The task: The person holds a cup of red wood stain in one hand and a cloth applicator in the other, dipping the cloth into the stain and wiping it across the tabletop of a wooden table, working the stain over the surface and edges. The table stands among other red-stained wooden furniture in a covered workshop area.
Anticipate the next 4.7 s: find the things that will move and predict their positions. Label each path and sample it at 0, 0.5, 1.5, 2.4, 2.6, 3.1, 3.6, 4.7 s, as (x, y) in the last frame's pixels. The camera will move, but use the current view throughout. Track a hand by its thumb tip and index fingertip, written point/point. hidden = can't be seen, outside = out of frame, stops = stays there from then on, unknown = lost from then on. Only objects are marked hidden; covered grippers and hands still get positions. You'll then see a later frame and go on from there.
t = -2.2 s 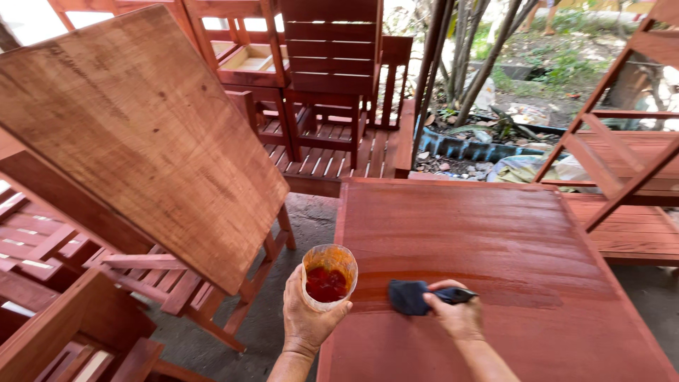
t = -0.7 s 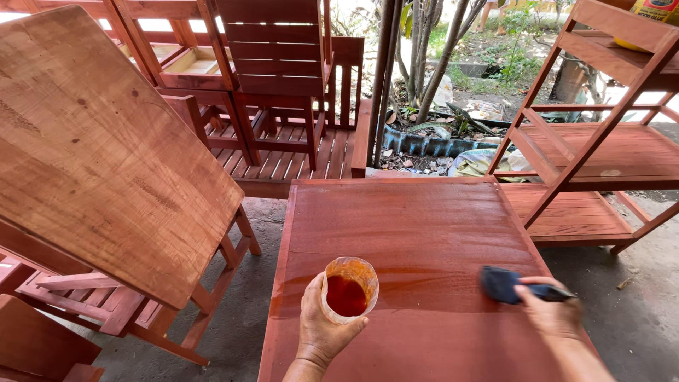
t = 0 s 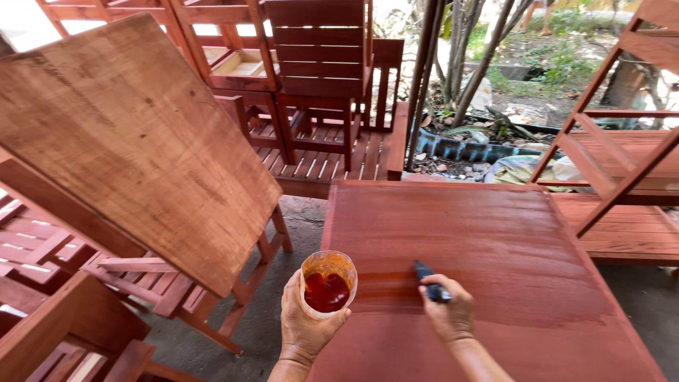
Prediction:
clear plastic cup of red stain: (328, 283) (288, 292) (423, 296) (426, 331) (425, 331) (412, 317) (317, 302) (282, 291)
dark blue cloth-wrapped applicator brush: (431, 282) (334, 299) (620, 324) (454, 347) (457, 347) (491, 288) (386, 324) (343, 323)
left hand: (349, 313)/(305, 268) (311, 320)/(261, 277) (442, 329)/(397, 275) (451, 377)/(408, 311) (450, 370)/(408, 310) (428, 353)/(390, 297) (337, 334)/(296, 285) (304, 321)/(261, 275)
right hand: (422, 286)/(428, 280) (324, 299)/(329, 291) (607, 325)/(614, 317) (457, 366)/(448, 351) (460, 359)/(453, 348) (508, 290)/(504, 285) (386, 315)/(393, 312) (337, 336)/(335, 330)

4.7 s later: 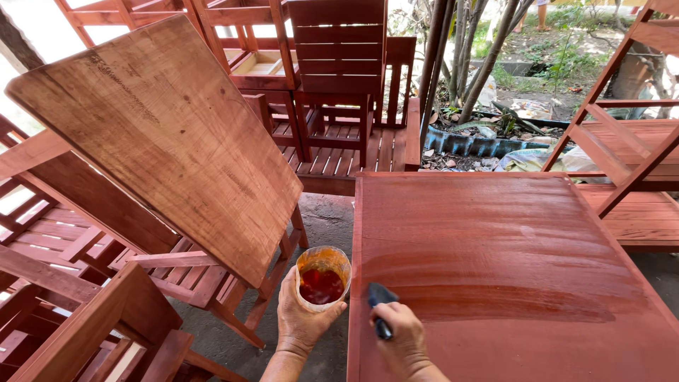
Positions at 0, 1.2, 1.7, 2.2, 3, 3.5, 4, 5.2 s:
clear plastic cup of red stain: (323, 278) (421, 274) (373, 270) (342, 268) (433, 273) (403, 270) (351, 271) (485, 304)
dark blue cloth-wrapped applicator brush: (381, 309) outside (474, 326) (376, 337) outside (561, 354) (373, 352) (513, 330)
left hand: (346, 306)/(301, 263) (444, 302)/(400, 255) (396, 299)/(351, 253) (364, 296)/(319, 253) (455, 304)/(406, 256) (427, 300)/(381, 251) (372, 301)/(327, 254) (508, 345)/(464, 282)
right hand: (376, 321)/(374, 315) outside (464, 337)/(469, 332) (369, 337)/(377, 334) outside (544, 365)/(549, 362) (363, 366)/(368, 363) (516, 335)/(509, 332)

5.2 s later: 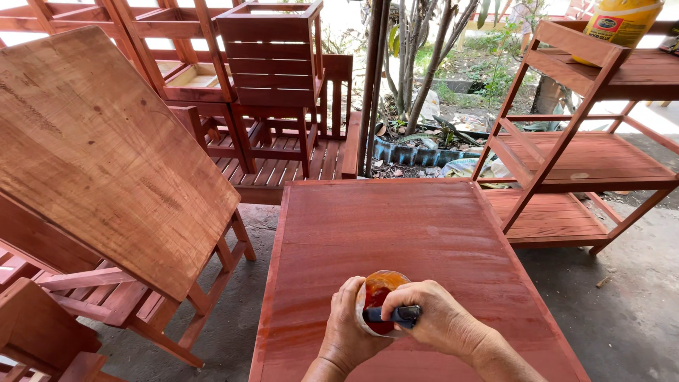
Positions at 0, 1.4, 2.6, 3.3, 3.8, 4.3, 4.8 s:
clear plastic cup of red stain: (380, 296) (324, 300) (291, 306) (326, 302) (297, 305) (244, 311) (266, 313)
dark blue cloth-wrapped applicator brush: (390, 315) (458, 348) (438, 357) (610, 377) (425, 375) outside outside
left hand: (399, 332)/(362, 278) (341, 335)/(301, 282) (310, 340)/(266, 291) (345, 334)/(303, 281) (315, 337)/(273, 285) (266, 342)/(217, 295) (289, 350)/(240, 299)
right hand: (392, 320)/(386, 318) (450, 360)/(457, 351) (438, 357)/(445, 354) (599, 366)/(609, 370) outside outside outside

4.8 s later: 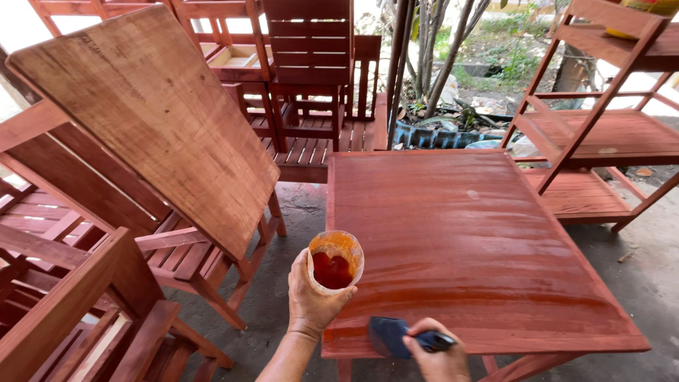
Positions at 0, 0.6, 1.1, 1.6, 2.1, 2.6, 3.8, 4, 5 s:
clear plastic cup of red stain: (334, 262) (423, 269) (438, 274) (399, 271) (330, 272) (320, 271) (432, 286) (433, 291) (378, 283)
dark blue cloth-wrapped applicator brush: (405, 338) (578, 345) (665, 344) (508, 350) (376, 358) (362, 336) (579, 294) (530, 276) (485, 309)
left hand: (356, 293)/(311, 249) (443, 300)/(398, 252) (456, 305)/(412, 255) (418, 302)/(374, 250) (349, 304)/(304, 257) (344, 301)/(293, 256) (445, 320)/(408, 265) (447, 322)/(413, 268) (391, 313)/(354, 265)
right hand: (407, 340)/(413, 336) (578, 342)/(589, 341) (653, 339)/(662, 339) (499, 361)/(506, 353) (371, 376)/(372, 369) (359, 336)/(365, 331) (574, 296)/(579, 290) (528, 287)/(531, 273) (491, 303)/(493, 302)

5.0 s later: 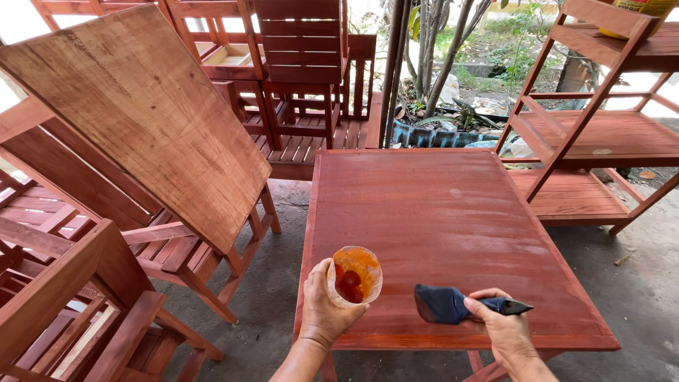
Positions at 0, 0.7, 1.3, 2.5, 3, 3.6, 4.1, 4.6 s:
clear plastic cup of red stain: (354, 277) (333, 271) (304, 281) (330, 288) (304, 280) (316, 273) (295, 271) (276, 273)
dark blue cloth-wrapped applicator brush: (463, 306) (451, 314) (396, 260) (391, 265) (372, 303) (507, 301) (445, 299) (338, 307)
left hand: (366, 307)/(331, 259) (348, 301)/(308, 253) (319, 313)/(281, 264) (347, 318)/(310, 264) (323, 309)/(280, 264) (335, 301)/(292, 256) (318, 299)/(271, 256) (298, 300)/(250, 257)
right hand: (469, 299)/(472, 299) (442, 323)/(448, 316) (408, 254)/(407, 251) (420, 246)/(418, 249) (382, 296)/(386, 292) (515, 293)/(522, 289) (451, 301)/(456, 298) (343, 304)/(347, 302)

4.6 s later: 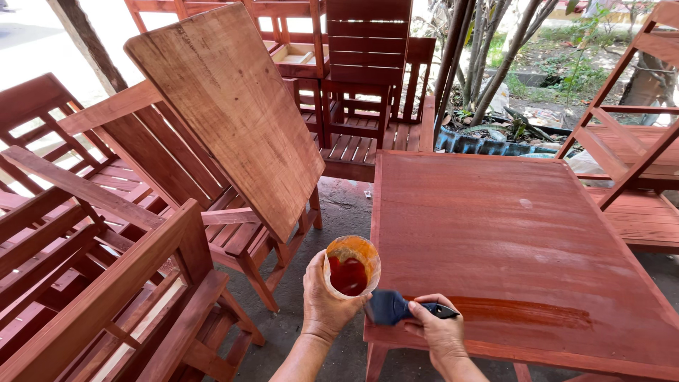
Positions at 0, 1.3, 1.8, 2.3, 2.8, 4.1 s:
clear plastic cup of red stain: (351, 267) (456, 274) (452, 270) (399, 260) (400, 267) (454, 265)
dark blue cloth-wrapped applicator brush: (404, 309) (667, 343) (678, 353) (430, 334) (448, 338) (644, 372)
left hand: (372, 296)/(327, 249) (474, 307)/(433, 252) (469, 302)/(428, 247) (415, 293)/(375, 239) (419, 299)/(376, 247) (470, 298)/(428, 242)
right hand: (409, 306)/(413, 305) (678, 335)/outside (671, 348)/outside (424, 347)/(433, 339) (454, 341)/(459, 339) (641, 375)/(655, 371)

